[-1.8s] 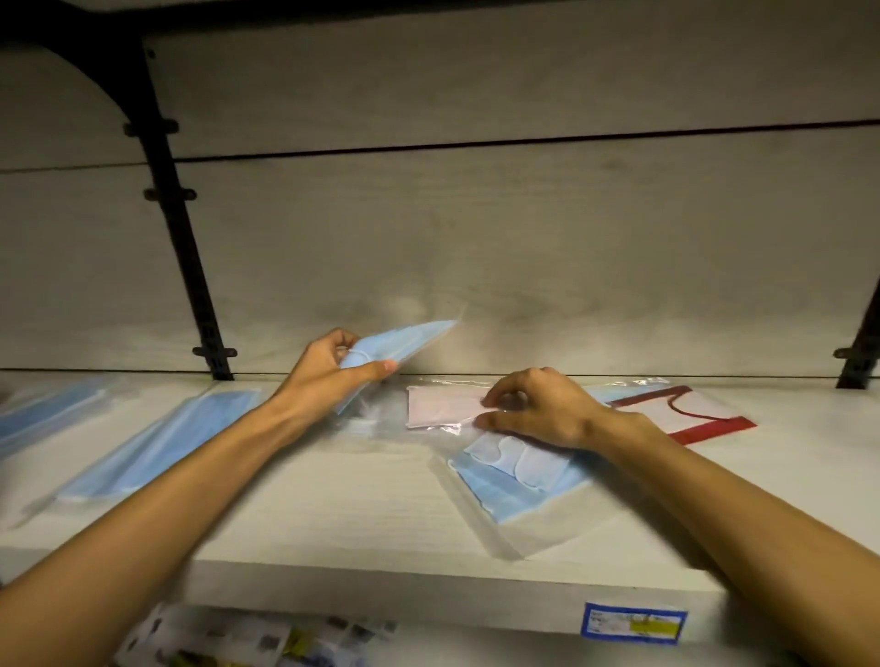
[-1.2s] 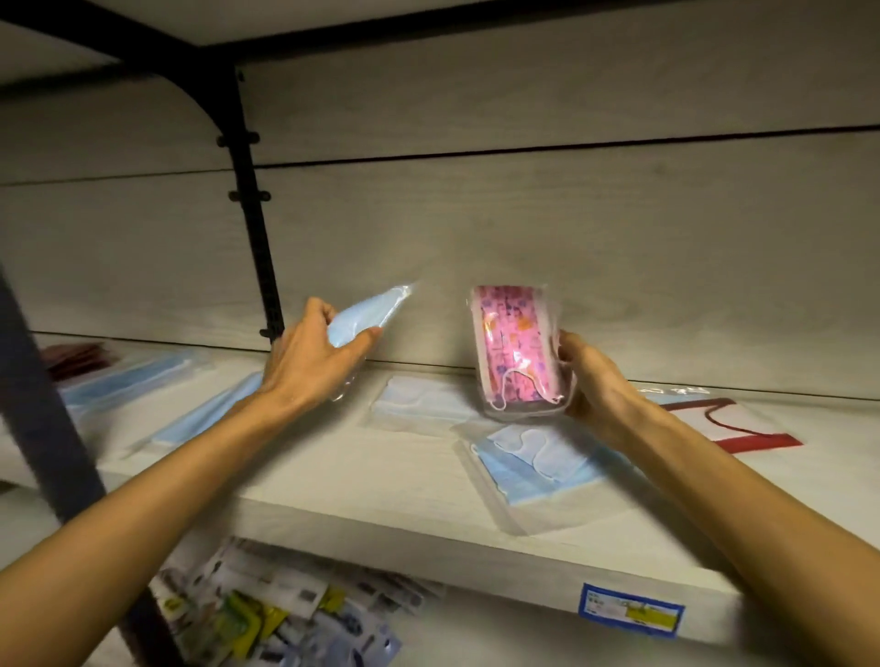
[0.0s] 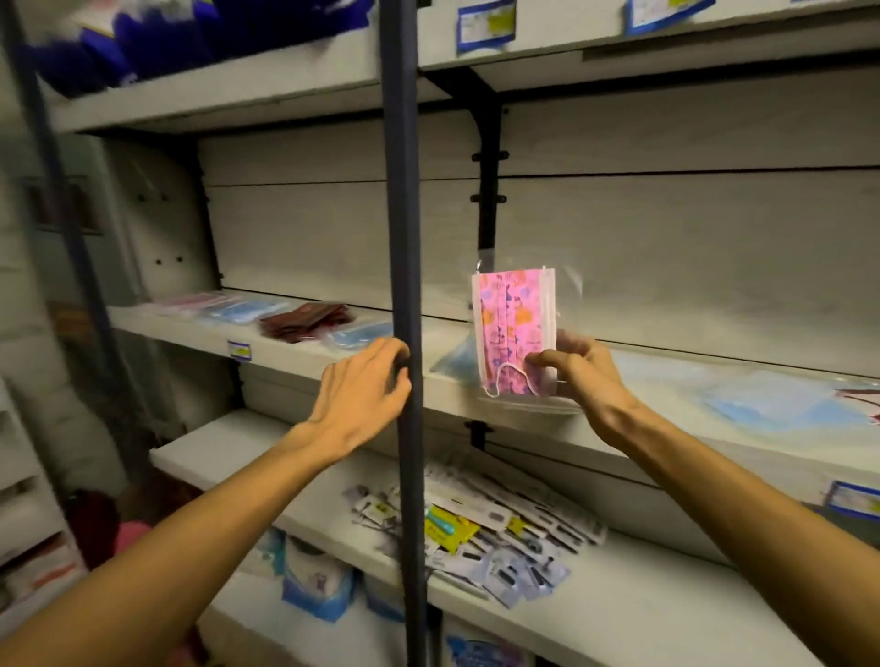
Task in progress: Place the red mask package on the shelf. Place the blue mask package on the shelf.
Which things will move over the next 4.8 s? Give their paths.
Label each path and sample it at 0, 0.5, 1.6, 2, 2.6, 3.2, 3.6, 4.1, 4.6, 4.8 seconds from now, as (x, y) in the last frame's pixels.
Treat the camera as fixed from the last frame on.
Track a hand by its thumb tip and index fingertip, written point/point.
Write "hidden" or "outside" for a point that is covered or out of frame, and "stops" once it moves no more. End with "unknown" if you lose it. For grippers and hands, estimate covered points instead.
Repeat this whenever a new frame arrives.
pink patterned mask package: (516, 333) (288, 353) (174, 270) (154, 277) (170, 296) (170, 296) hidden hidden hidden hidden
blue mask package: (777, 395) (777, 395) (777, 395) (777, 395) (777, 395) (777, 395) (777, 395) (777, 395) (777, 395) (762, 379)
left hand: (409, 373)/(408, 360) (236, 392)/(229, 370) (174, 294)/(177, 283) (162, 288)/(170, 290) (199, 286)/(203, 274) (305, 353)/(315, 333) (415, 407)/(426, 391) (605, 378)/(611, 359) (653, 376)/(646, 356) (659, 370)/(645, 358)
right hand: (534, 359)/(524, 340) (336, 360)/(341, 348) (223, 282)/(217, 278) (197, 289)/(206, 283) (229, 296)/(254, 283) (326, 365)/(346, 313) (501, 415)/(525, 378) (679, 398)/(725, 372) (737, 395)/(774, 367) (751, 396)/(778, 389)

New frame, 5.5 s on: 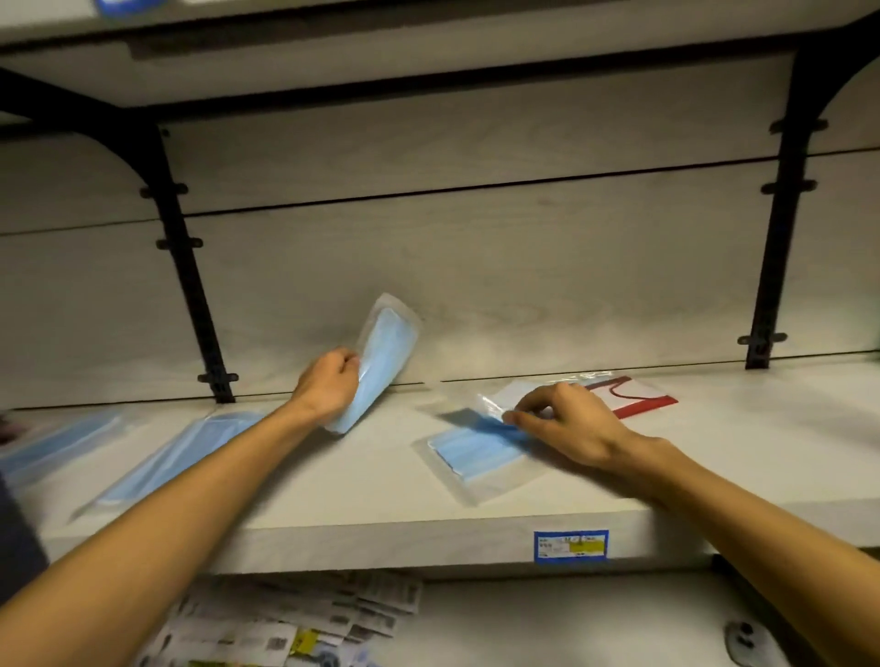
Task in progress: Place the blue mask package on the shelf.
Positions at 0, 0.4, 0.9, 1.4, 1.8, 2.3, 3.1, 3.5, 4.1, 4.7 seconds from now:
red mask package: (633, 397) (633, 397) (633, 397) (633, 397) (633, 397) (603, 399) (587, 356) (532, 362) (358, 376) (321, 413)
blue mask package: (377, 363) (356, 367) (283, 406) (221, 452) hidden hidden hidden hidden hidden hidden
blue mask package: (520, 400) (508, 354) (392, 389) (261, 455) (272, 461) (272, 461) (272, 461) hidden hidden hidden
blue mask package: (484, 448) (484, 448) (484, 448) (484, 448) (484, 448) (517, 436) (465, 396) (374, 403) (190, 411) (182, 466)
left hand: (349, 360)/(356, 372) (341, 350)/(354, 368) (259, 409)/(253, 413) (204, 437)/(170, 417) (306, 417)/(313, 409) (500, 442)/(482, 404) (457, 386)/(451, 390) (348, 403)/(355, 399) (166, 442)/(175, 408) (152, 460)/(149, 426)
right hand: (506, 415)/(509, 415) (559, 324)/(548, 352) (417, 379)/(420, 379) (282, 443)/(310, 411) (391, 419)/(409, 391) (614, 422)/(613, 392) (608, 360)/(620, 379) (537, 319)/(533, 367) (346, 403)/(335, 385) (315, 429)/(312, 412)

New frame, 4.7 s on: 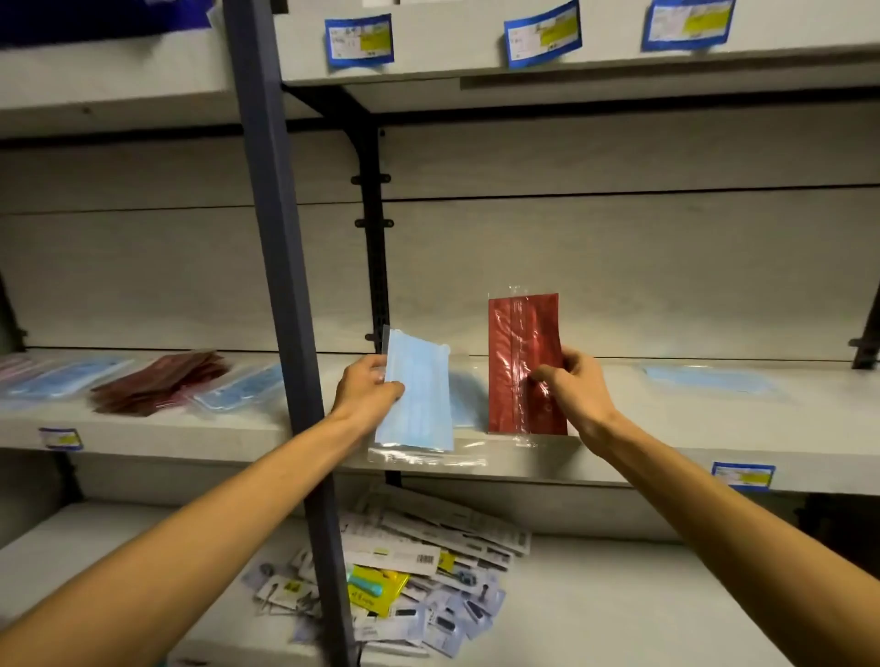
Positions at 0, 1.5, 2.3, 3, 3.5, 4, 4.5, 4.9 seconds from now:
red mask package: (525, 363) (122, 417) (158, 372) stops
blue mask package: (417, 393) (461, 395) (461, 395) (461, 395) (461, 395) hidden hidden hidden
blue mask package: (707, 378) (707, 378) (707, 378) (707, 378) (707, 378) (707, 378) (626, 381) (478, 384)
left hand: (403, 385)/(391, 361) (33, 444)/(45, 406) (123, 379)/(131, 363) (162, 483)/(180, 421) (447, 464)/(458, 425) (564, 388)/(551, 373) (465, 366)/(454, 369) (400, 357)/(393, 366)
right hand: (534, 372)/(526, 359) (158, 411)/(162, 394) (178, 368)/(209, 356) (237, 439)/(254, 391) (559, 431)/(571, 400) (666, 388)/(696, 366) (645, 386)/(632, 387) (523, 370)/(503, 365)

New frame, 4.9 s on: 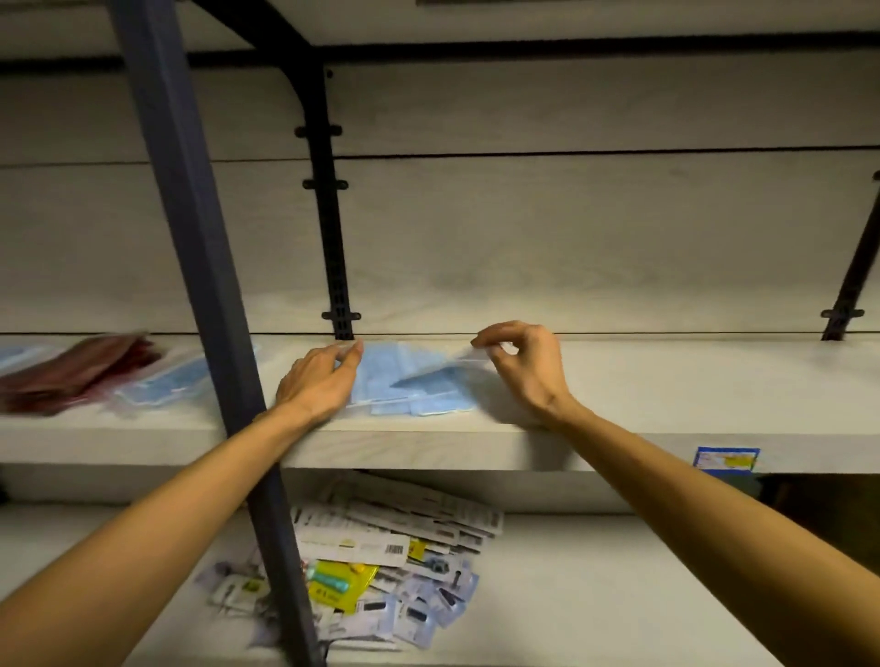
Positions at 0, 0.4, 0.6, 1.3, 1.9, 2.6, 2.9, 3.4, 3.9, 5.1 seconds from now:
blue mask package: (447, 367) (412, 367) (408, 367) hidden hidden hidden hidden hidden hidden hidden
stack of blue mask packages: (406, 382) (406, 382) (395, 375) (500, 356) (609, 298) (608, 305) (601, 310) (606, 308) stops
left hand: (358, 339)/(352, 348) (363, 361)/(335, 358) (367, 364)/(340, 353) (468, 341)/(456, 340) (570, 305)/(540, 271) (557, 303)/(555, 308) (545, 305)/(523, 306) (563, 316)/(549, 300) (558, 306)/(537, 306) (554, 284)/(529, 288)
right hand: (496, 352)/(474, 347) (485, 363)/(463, 352) (433, 373)/(460, 374) (522, 339)/(524, 346) (599, 293)/(604, 290) (603, 302)/(601, 299) (618, 298)/(616, 298) (608, 302)/(601, 308) (623, 292)/(619, 292) (618, 305)/(627, 311)

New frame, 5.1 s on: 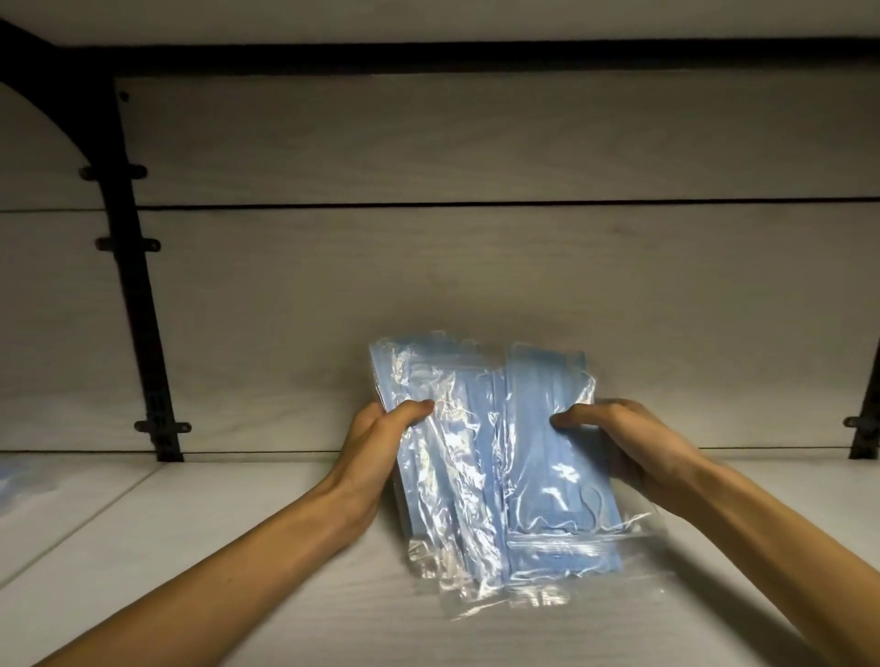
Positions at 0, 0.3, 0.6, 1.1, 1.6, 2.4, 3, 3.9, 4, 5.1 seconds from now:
stack of blue mask packages: (498, 470) (492, 468) (507, 449) (527, 459) (497, 474) (519, 478) (550, 478) (499, 451) (513, 411) (611, 399)
left hand: (437, 396)/(419, 393) (444, 389)/(434, 384) (433, 385)/(431, 379) (472, 404)/(468, 396) (447, 450)/(447, 421) (444, 453)/(446, 420) (444, 415)/(453, 410) (485, 449)/(482, 407) (498, 415)/(494, 370) (614, 358)/(607, 364)
right hand: (549, 422)/(563, 430) (544, 422)/(560, 435) (577, 411)/(597, 431) (609, 446)/(600, 443) (670, 434)/(664, 433) (540, 427)/(552, 408) (601, 444)/(603, 455) (530, 407)/(536, 393) (531, 370)/(548, 349) (680, 438)/(654, 438)

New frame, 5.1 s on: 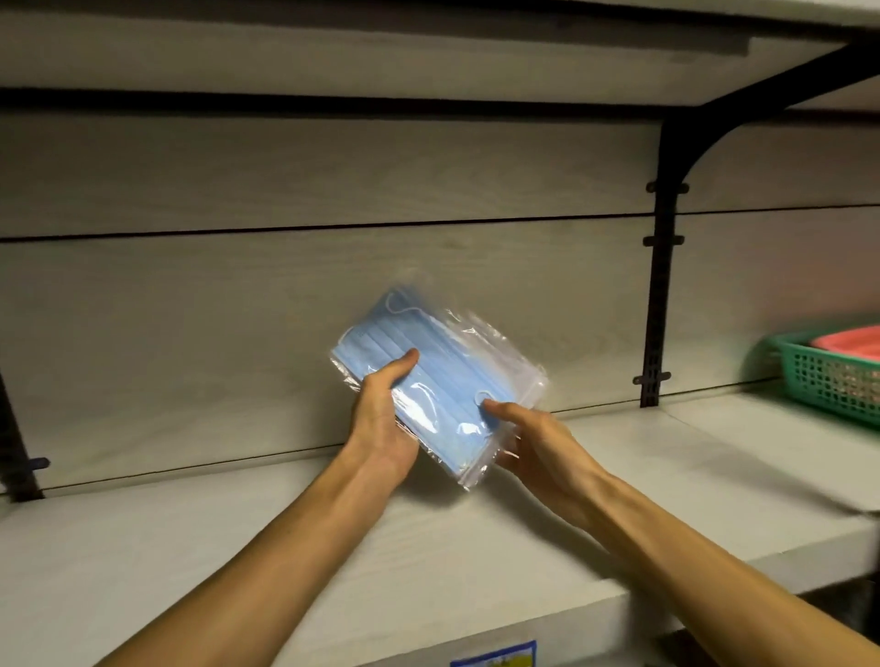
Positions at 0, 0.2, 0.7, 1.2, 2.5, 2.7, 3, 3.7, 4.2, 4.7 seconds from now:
stack of blue mask packages: (435, 385) (496, 370) (551, 420) (557, 424) (634, 386) (635, 424) (658, 461) (676, 476) (661, 479) (653, 476)
left hand: (428, 354)/(433, 357) (481, 348)/(479, 347) (521, 432)/(494, 403) (521, 428)/(504, 411) (606, 398)/(586, 385) (607, 418)/(597, 430) (624, 447)/(605, 456) (642, 465)/(601, 449) (629, 459)/(598, 462) (577, 445)/(543, 416)
right hand: (481, 410)/(474, 412) (534, 392)/(535, 391) (593, 417)/(590, 391) (600, 414)/(591, 401) (650, 396)/(661, 393) (644, 408)/(649, 405) (654, 429)/(671, 426) (679, 446)/(706, 445) (635, 447)/(614, 426) (608, 412)/(589, 387)

